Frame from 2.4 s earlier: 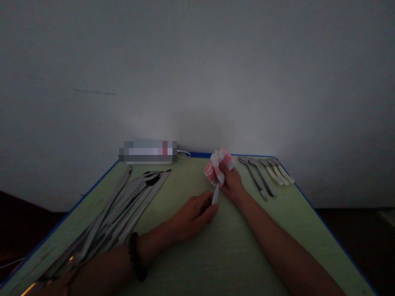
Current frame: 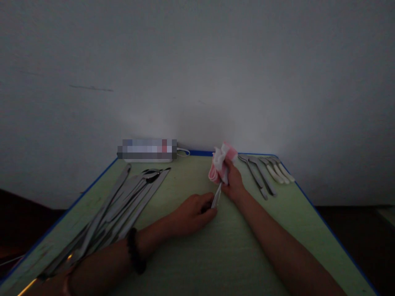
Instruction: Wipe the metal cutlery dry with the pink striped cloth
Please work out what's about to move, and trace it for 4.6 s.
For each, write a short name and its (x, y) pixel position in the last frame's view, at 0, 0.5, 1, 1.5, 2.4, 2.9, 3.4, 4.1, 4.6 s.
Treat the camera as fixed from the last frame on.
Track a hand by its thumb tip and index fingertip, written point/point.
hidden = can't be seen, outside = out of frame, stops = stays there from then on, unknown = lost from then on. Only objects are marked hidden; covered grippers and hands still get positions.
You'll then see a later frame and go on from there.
pink and white striped cloth: (222, 162) (215, 164) (217, 163) (215, 164) (210, 165) (208, 165) (209, 165) (218, 165) (217, 165)
metal spoon: (221, 183) (219, 181) (217, 176) (216, 177) (219, 178) (210, 172) (211, 172) (215, 180) (216, 177)
left hand: (218, 211)/(216, 215) (219, 207)/(215, 217) (213, 191)/(210, 204) (214, 192)/(210, 205) (215, 195)/(211, 209) (210, 186)/(211, 197) (211, 186)/(209, 201) (212, 202)/(212, 210) (214, 191)/(217, 197)

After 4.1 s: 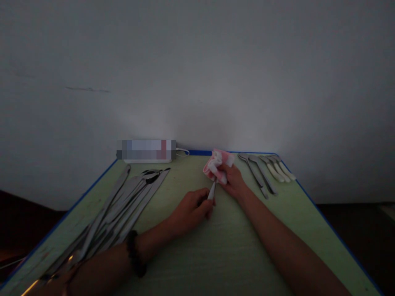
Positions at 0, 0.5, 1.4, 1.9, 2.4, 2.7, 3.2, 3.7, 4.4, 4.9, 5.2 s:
left hand: (212, 202)/(212, 210) (214, 190)/(217, 196) (215, 193)/(219, 197) (211, 187)/(217, 190) (211, 187)/(216, 189) (213, 190)/(218, 193) (212, 190)/(217, 194) (214, 193)/(217, 197) (215, 195)/(217, 198) (214, 192)/(217, 197) (212, 188)/(214, 195)

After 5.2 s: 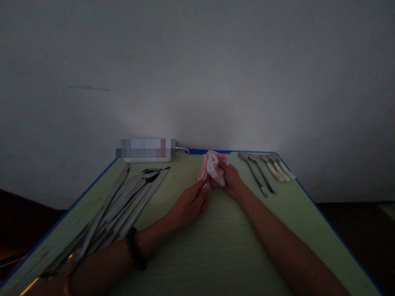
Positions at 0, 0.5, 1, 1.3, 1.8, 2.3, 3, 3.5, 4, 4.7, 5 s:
pink and white striped cloth: (212, 166) (216, 163) (217, 164) (213, 165) (211, 167) (213, 164) (221, 158) (219, 157) (219, 156) (216, 153) (219, 152)
metal spoon: (211, 178) (214, 179) (220, 182) (219, 184) (217, 181) (215, 175) (217, 177) (216, 174) (213, 170) (206, 165) (207, 167)
left hand: (211, 187)/(213, 194) (214, 192)/(217, 190) (220, 209)/(220, 210) (221, 209)/(216, 214) (219, 207)/(215, 212) (213, 193)/(212, 201) (211, 196)/(210, 204) (211, 192)/(209, 202) (204, 185)/(202, 194) (195, 180)/(193, 189) (191, 181)/(187, 193)
right hand: (217, 160)/(213, 162) (224, 155)/(217, 156) (227, 154)/(218, 158) (221, 156)/(214, 160) (217, 159)/(210, 165) (220, 158)/(213, 164) (234, 154)/(222, 152) (226, 151)/(219, 154) (223, 152)/(219, 154) (221, 157)/(219, 154) (229, 154)/(224, 149)

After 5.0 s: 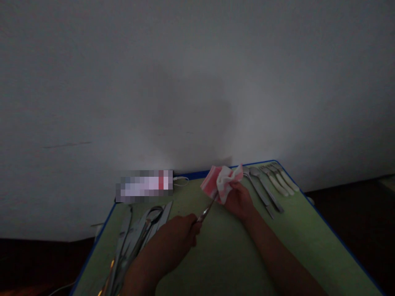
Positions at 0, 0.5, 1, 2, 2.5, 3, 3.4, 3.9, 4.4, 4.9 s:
pink and white striped cloth: (221, 182) (220, 185) (216, 187) (237, 255) (243, 267) (233, 241) (244, 257) (264, 258) (256, 258) (258, 241)
metal spoon: (212, 202) (217, 207) (217, 205) (221, 230) (228, 234) (225, 223) (231, 226) (229, 224) (235, 226) (228, 210)
left hand: (198, 226)/(196, 238) (209, 232)/(206, 250) (212, 221)/(209, 233) (210, 229)/(210, 216) (223, 229)/(220, 238) (211, 228)/(213, 221) (216, 231)/(216, 238) (192, 213)/(190, 239) (208, 233)/(207, 238) (191, 212)/(193, 227)
right hand: (231, 182)/(225, 176) (225, 179)/(219, 178) (221, 184)/(216, 185) (221, 243)/(224, 239) (227, 265)/(227, 239) (228, 249)/(218, 231) (228, 239)/(237, 244) (242, 236)/(249, 241) (234, 236)/(241, 241) (244, 217)/(243, 222)

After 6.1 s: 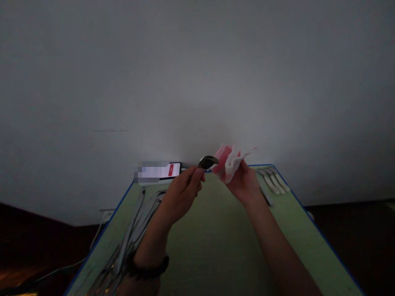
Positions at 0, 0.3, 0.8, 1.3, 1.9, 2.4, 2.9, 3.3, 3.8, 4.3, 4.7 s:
pink and white striped cloth: (231, 163) (235, 172) (216, 170) (216, 181) (217, 184) (216, 185) (215, 188) (214, 191) (211, 193) stops
metal spoon: (195, 173) (202, 177) (208, 187) (204, 189) (191, 184) (212, 177) (242, 188) (239, 189) (244, 189) (245, 190) (244, 192)
left hand: (202, 172)/(203, 182) (208, 179)/(211, 186) (215, 191)/(213, 201) (208, 193)/(208, 201) (191, 188)/(189, 197) (210, 183)/(212, 183) unknown
right hand: (240, 157)/(229, 151) (242, 162)/(225, 159) (222, 165)/(214, 165) (216, 177)/(216, 182) (216, 176)/(214, 182) (211, 176)/(207, 182) (238, 179)/(239, 184) (239, 186)/(238, 184) (244, 186)/(245, 186) (246, 187)/(247, 187) (230, 184)/(234, 187)

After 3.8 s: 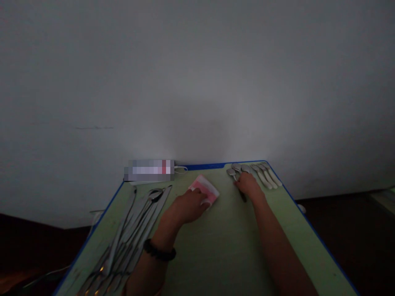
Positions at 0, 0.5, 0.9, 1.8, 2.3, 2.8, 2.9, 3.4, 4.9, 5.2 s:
pink and white striped cloth: (204, 191) (203, 191) (204, 192) (198, 192) (198, 192) (201, 194) (202, 192) (210, 178) (210, 176) (210, 170)
shiny metal spoon: (145, 210) (145, 210) (145, 210) (141, 215) (142, 206) (184, 206) (185, 206) (194, 191) (200, 197) (200, 193)
left hand: (209, 203)/(208, 204) (208, 203)/(208, 205) (204, 200)/(203, 201) (147, 212)/(143, 213) (146, 204)/(147, 209) (193, 205)/(191, 198) (192, 201)/(189, 197) (199, 186)/(195, 185) (204, 193)/(204, 192) (204, 189)/(204, 188)
right hand: (237, 183)/(239, 183) (240, 183)/(240, 183) (223, 181)/(227, 184) (196, 205)/(204, 203) (198, 203)/(207, 205) (201, 201)/(208, 206) (203, 198)/(207, 204) (221, 185)/(215, 187) (210, 192)/(206, 180) (206, 186)/(205, 173)

